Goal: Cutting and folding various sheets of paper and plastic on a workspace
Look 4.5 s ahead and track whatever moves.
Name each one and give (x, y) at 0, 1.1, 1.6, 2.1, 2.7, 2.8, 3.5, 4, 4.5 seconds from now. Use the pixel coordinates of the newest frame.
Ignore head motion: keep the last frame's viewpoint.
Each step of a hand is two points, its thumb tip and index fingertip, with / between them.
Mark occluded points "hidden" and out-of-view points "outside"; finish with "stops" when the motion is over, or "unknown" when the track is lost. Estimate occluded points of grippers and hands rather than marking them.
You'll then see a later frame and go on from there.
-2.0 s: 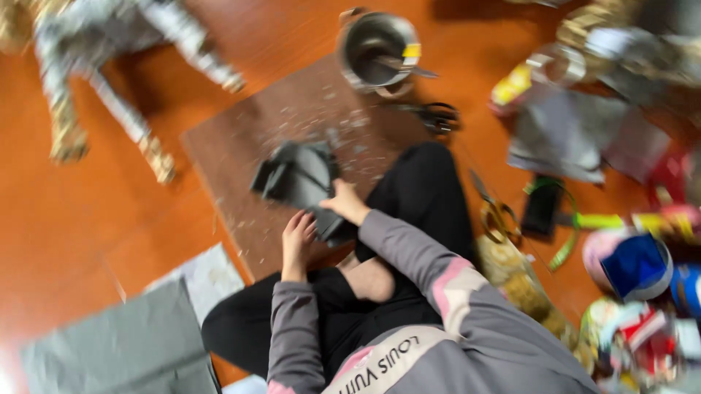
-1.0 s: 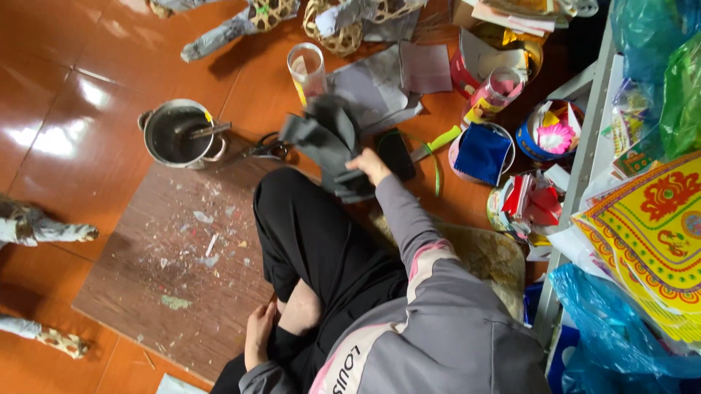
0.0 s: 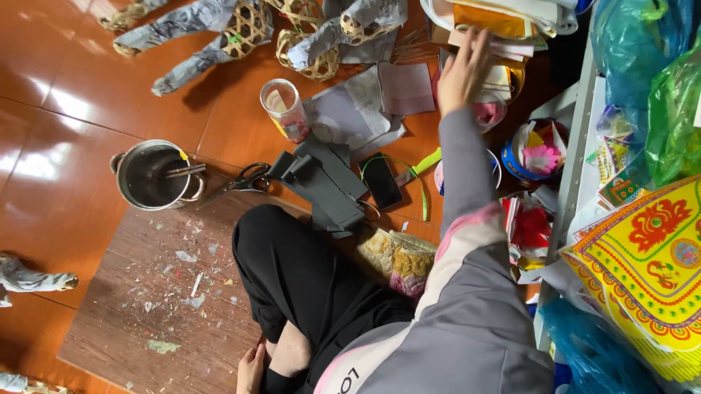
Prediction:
folded stack of gold foil paper: (490, 21) outside (499, 25) (472, 2) (122, 377) outside (200, 367) (192, 344) (179, 349)
right hand: (452, 55)/(474, 24) outside (460, 30)/(473, 11) (501, 9)/(505, 2) (206, 330)/(196, 324) (208, 393)/(212, 385) (224, 334)/(210, 317) (253, 343)/(231, 335) (250, 357)/(225, 340)

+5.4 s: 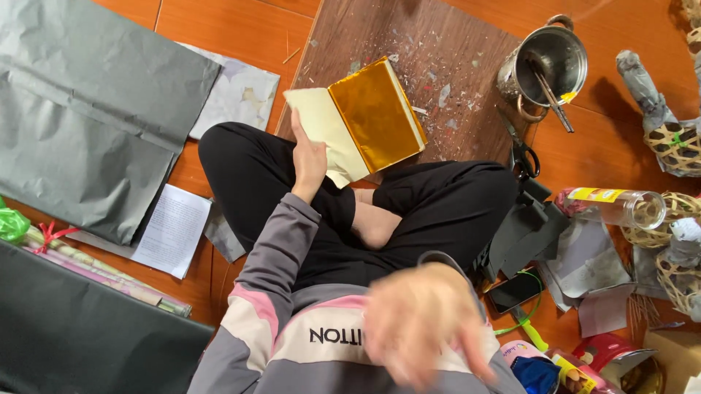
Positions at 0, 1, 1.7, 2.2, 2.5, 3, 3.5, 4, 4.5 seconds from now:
folded stack of gold foil paper: (378, 115) (375, 112) (374, 111) (374, 111) (374, 111) (374, 110) (376, 112) (376, 110) (417, 91)
gold foil sheet with cream backing: (325, 134) (317, 118) (315, 110) (320, 113) (317, 113) (316, 117) (316, 114) (314, 123) (332, 99)
left hand: (317, 146)/(296, 110) (319, 152)/(320, 130) (326, 120)/(320, 131) (325, 128)/(324, 137) (318, 125)/(318, 135) (304, 139)/(290, 91) (324, 121)/(313, 123) (302, 132)/(287, 98) (283, 104)/(289, 93)
right hand: (480, 369)/(417, 366) (365, 170)/(384, 147) (332, 187)/(331, 161) (343, 165)/(351, 144) (338, 163)/(339, 155) (362, 165)/(380, 142) (336, 169)/(331, 167) (346, 144)/(356, 117) (414, 107)/(418, 97)

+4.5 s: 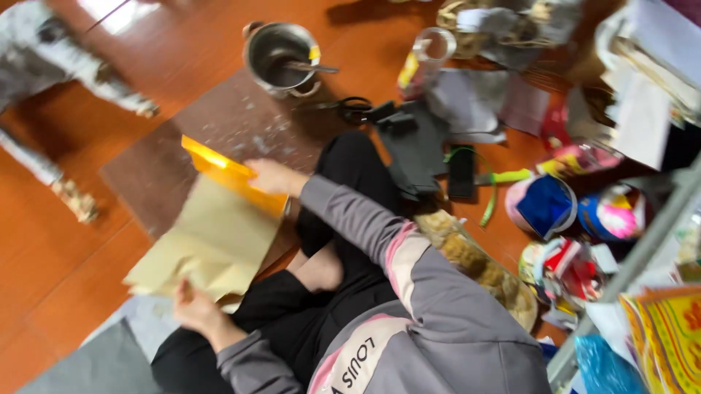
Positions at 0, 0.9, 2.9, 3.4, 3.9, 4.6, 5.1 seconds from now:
folded stack of gold foil paper: (235, 175) (352, 194) outside hidden hidden hidden hidden
gold foil sheet with cream backing: (208, 243) (221, 217) hidden (218, 213) (212, 224) (244, 236) (210, 230)
right hand: (248, 184)/(243, 175) (359, 212)/(368, 190) outside (428, 151)/(429, 143) (264, 248)/(247, 241) (270, 203)/(266, 203) (236, 183)/(249, 188)

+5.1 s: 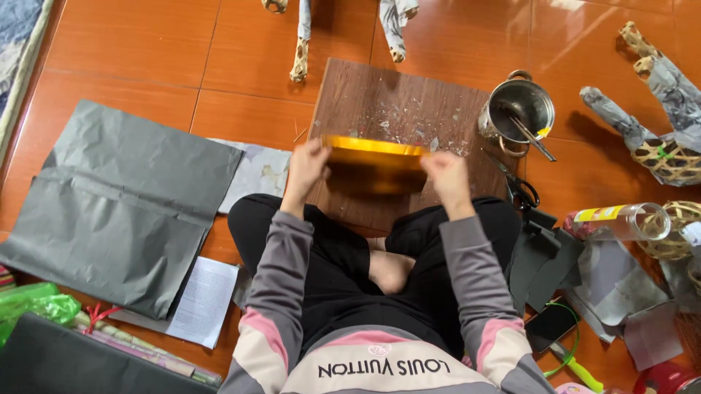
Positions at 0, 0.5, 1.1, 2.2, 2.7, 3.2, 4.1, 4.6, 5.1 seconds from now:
gold foil sheet with cream backing: (375, 166) (367, 152) (370, 149) (370, 150) (371, 153) (366, 156) (385, 165) (383, 158) (381, 157)
left hand: (332, 148)/(328, 153) (341, 173)/(336, 178) (338, 171)/(333, 181) (368, 179)/(361, 160) (369, 195)/(364, 162) (340, 200)/(357, 167) (341, 188)/(357, 182) (350, 160)/(345, 164) (351, 149)/(340, 155)
right hand: (423, 158)/(427, 170) (405, 177)/(410, 182) (405, 167)/(410, 149) (406, 171)/(402, 156) (370, 210)/(381, 185) (402, 166)/(414, 162) (415, 162)/(416, 154) (417, 154)/(424, 141) (412, 162)/(415, 148)

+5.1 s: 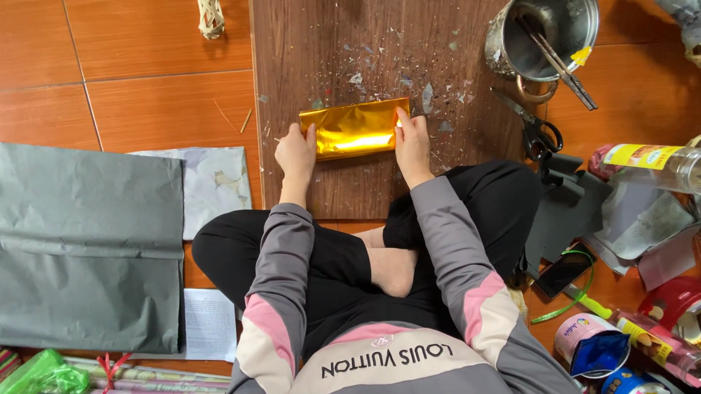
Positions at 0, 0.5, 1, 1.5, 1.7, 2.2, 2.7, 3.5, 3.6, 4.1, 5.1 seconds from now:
gold foil sheet with cream backing: (355, 129) (358, 128) (352, 135) (361, 140) (369, 156) (354, 166) (354, 160) (328, 145) (331, 137) (325, 150) (255, 97)
yellow-handled scissors: hidden hidden hidden hidden hidden hidden (519, 267) (541, 338) (519, 313) (332, 191) (360, 228)
left hand: (314, 126)/(303, 137) (355, 134)/(343, 106) (326, 134)/(311, 106) (346, 171)/(340, 167) (358, 186)/(359, 188) (337, 187)/(332, 176) (338, 174)/(337, 175) (318, 176)/(305, 171) (323, 175)/(310, 170) (314, 185)/(300, 173) (267, 153)/(252, 146)
right hand: (397, 128)/(397, 109) (393, 114)/(398, 101) (374, 129)/(387, 99) (381, 159)/(390, 146) (355, 198)/(359, 194) (477, 232)/(481, 223) (513, 279)/(530, 265) (543, 377)/(526, 327) (505, 358)/(499, 306) (346, 216)/(339, 182) (351, 240)/(348, 222)

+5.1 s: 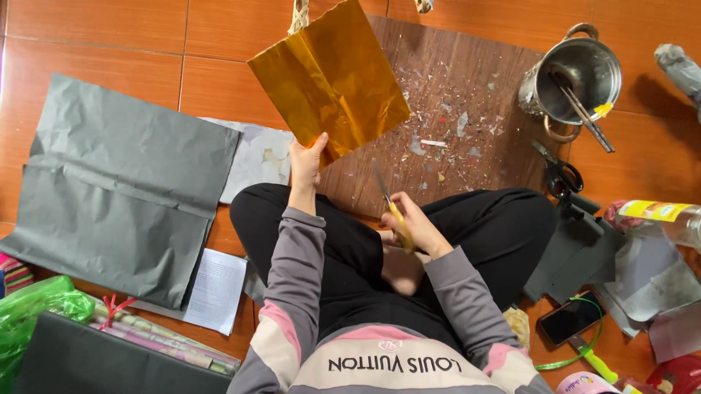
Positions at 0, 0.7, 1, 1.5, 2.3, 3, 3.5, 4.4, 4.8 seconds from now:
gold foil sheet with cream backing: (331, 82) (368, 112) (378, 121) (390, 143) (393, 149) (396, 152) (395, 148) (375, 148) (348, 150)
yellow-handled scissors: (393, 208) (396, 200) (398, 197) (403, 198) (403, 190) (408, 176) (406, 159) (409, 143) (410, 187)
left hand: (326, 130)/(315, 123) (353, 152)/(344, 143) (364, 158)/(355, 150) (371, 172)/(365, 164) (380, 176)/(370, 164) (380, 177)/(372, 163) (378, 175)/(370, 161) (379, 174)/(371, 160) (364, 169)/(352, 160)
right hand: (384, 216)/(384, 202) (389, 202)/(385, 202) (391, 196)/(386, 202) (394, 190)/(389, 203) (398, 179)/(391, 195) (401, 154)/(385, 159) (396, 142)/(382, 152) (402, 140)/(399, 151) (387, 198)/(394, 180)

